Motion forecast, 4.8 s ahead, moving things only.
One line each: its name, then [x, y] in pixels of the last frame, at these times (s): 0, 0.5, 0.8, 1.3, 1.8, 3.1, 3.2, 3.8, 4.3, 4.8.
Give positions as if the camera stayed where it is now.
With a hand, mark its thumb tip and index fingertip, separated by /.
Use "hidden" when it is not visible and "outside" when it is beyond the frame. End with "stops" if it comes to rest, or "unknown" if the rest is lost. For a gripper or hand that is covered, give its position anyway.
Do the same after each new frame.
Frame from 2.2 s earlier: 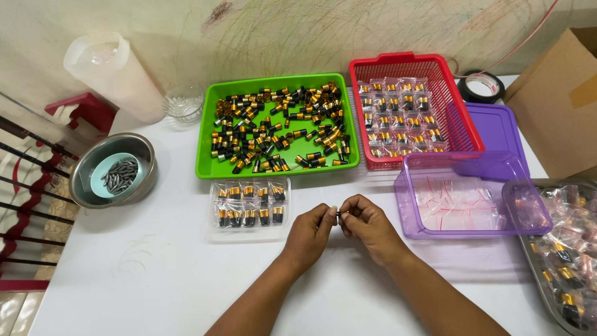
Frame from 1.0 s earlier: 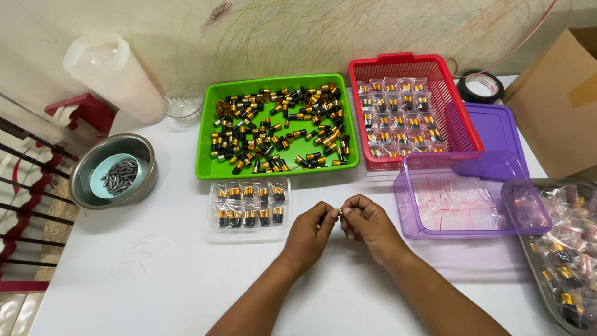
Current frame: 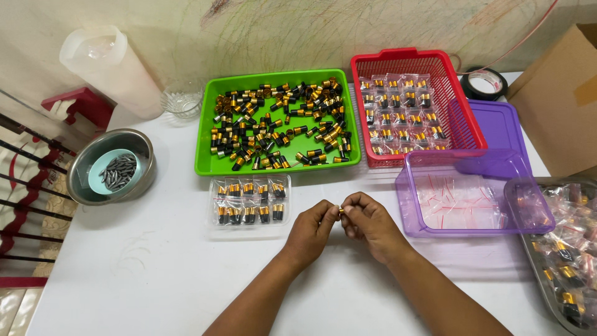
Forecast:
left hand: [335, 206]/[338, 219] [334, 207]/[338, 218] [331, 203]/[336, 226] [335, 201]/[340, 225] [334, 204]/[341, 222] [336, 209]/[334, 224] [336, 210]/[336, 224] [339, 210]/[339, 225] [330, 209]/[332, 196] [339, 221]/[331, 204]
right hand: [345, 210]/[343, 208] [347, 210]/[343, 207] [342, 214]/[338, 211] [342, 216]/[338, 212] [343, 211]/[336, 210] [345, 214]/[344, 211] [345, 213]/[344, 210] [346, 210]/[347, 211] [349, 203]/[348, 203] [343, 223]/[342, 212]

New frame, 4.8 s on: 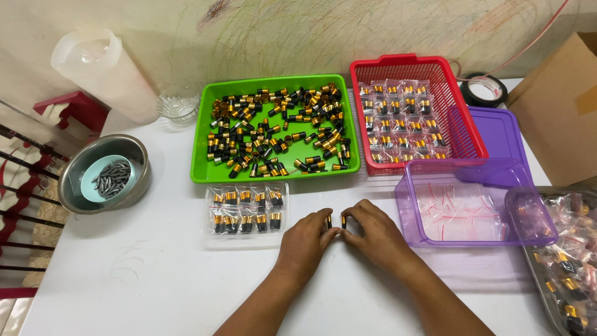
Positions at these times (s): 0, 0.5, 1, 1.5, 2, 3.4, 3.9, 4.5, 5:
small clear zip bag: hidden hidden hidden hidden hidden hidden hidden [488, 182] [390, 187]
left hand: [338, 230]/[330, 212] [337, 237]/[330, 214] [340, 238]/[333, 220] [342, 236]/[335, 217] [343, 234]/[338, 216] [343, 241]/[335, 209] [343, 242]/[334, 211] [350, 246]/[328, 198] [342, 229]/[333, 201]
right hand: [343, 232]/[342, 220] [351, 227]/[344, 216] [345, 225]/[341, 219] [344, 226]/[340, 218] [346, 226]/[343, 221] [462, 225]/[475, 217] [492, 221]/[486, 225] [495, 186]/[488, 182] [397, 192]/[393, 193]

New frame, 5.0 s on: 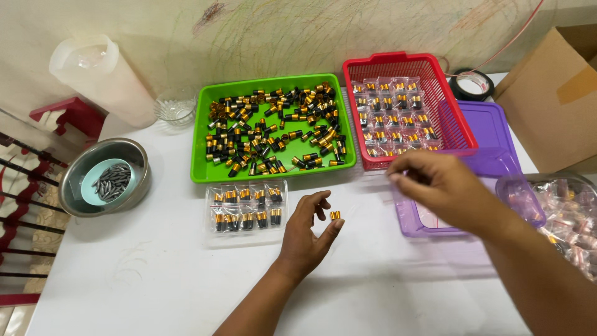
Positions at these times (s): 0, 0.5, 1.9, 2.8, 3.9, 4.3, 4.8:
small clear zip bag: [384, 178] [325, 192] [334, 210] [329, 215] [331, 216] [319, 208] [318, 208]
left hand: [340, 221]/[330, 195] [317, 197]/[318, 197] [340, 223]/[337, 211] [337, 221]/[335, 208] [342, 224]/[334, 207] [332, 217]/[318, 199] [330, 215]/[318, 191]
right hand: [391, 182]/[387, 184] [342, 190]/[337, 183] [331, 216]/[339, 220] [329, 222]/[330, 223] [329, 219]/[325, 234] [348, 197]/[340, 201] [329, 218]/[332, 217]

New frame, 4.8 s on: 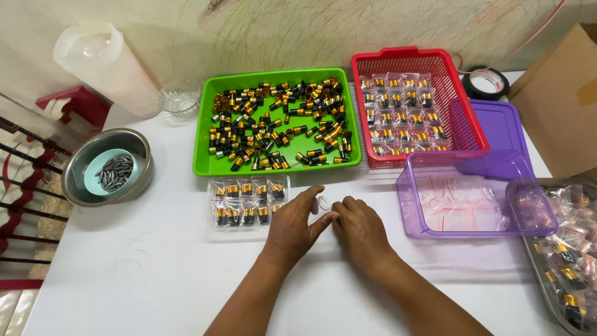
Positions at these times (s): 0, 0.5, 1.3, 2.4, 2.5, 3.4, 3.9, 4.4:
small black and gold cylinder: hidden hidden [358, 242] [341, 210] stops
small black and gold cylinder: hidden hidden [355, 242] [337, 211] [337, 212] [334, 209] stops
small clear zip bag: [322, 205] [321, 209] [341, 227] [334, 222] [335, 221] [330, 215] [335, 206] [338, 203]
left hand: [334, 213]/[322, 188] [335, 215]/[322, 186] [347, 235]/[346, 210] [350, 230]/[339, 214] [352, 231]/[340, 213] [339, 220]/[333, 213] [345, 222]/[330, 197] [335, 206]/[337, 205]
right hand: [332, 215]/[335, 214] [336, 219]/[335, 216] [356, 246]/[351, 238] [342, 208]/[344, 201] [342, 209]/[343, 202] [341, 213]/[335, 210] [341, 200]/[337, 203] [344, 198]/[343, 204]

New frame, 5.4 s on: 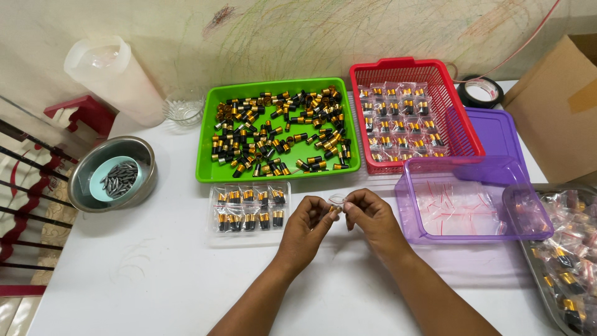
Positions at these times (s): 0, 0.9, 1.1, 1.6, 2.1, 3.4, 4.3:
small clear zip bag: [335, 207] [335, 211] [335, 211] [336, 213] [335, 214] stops
right hand: [346, 204]/[344, 203] [340, 208]/[338, 208] [341, 211]/[339, 209] [340, 214]/[339, 212] [342, 212]/[342, 211] [337, 213]/[336, 213] [336, 218]/[334, 219]

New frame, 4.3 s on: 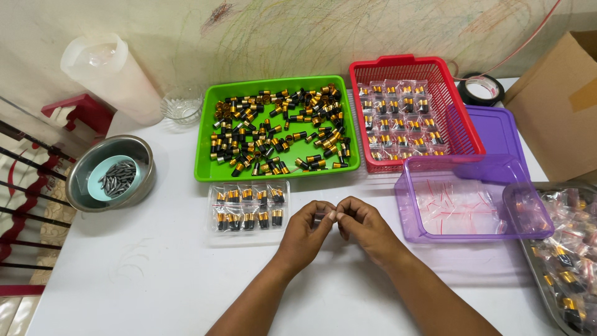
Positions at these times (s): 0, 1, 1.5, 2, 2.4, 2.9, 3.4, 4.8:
small black and gold cylinder: hidden hidden hidden [337, 234] [333, 231] [339, 237] [335, 235] [336, 214]
small black and gold cylinder: hidden hidden hidden [334, 234] [331, 231] [335, 237] [331, 234] [333, 212]
small clear zip bag: [334, 217] [334, 222] [332, 221] [336, 230] [333, 228] [338, 234] [334, 232] [336, 211]
right hand: [336, 217]/[334, 218] [341, 220]/[339, 223] [338, 219]/[335, 226] [343, 221]/[342, 225] [336, 220]/[334, 227] [340, 222]/[340, 227] [336, 221]/[334, 227] [341, 205]/[339, 208]

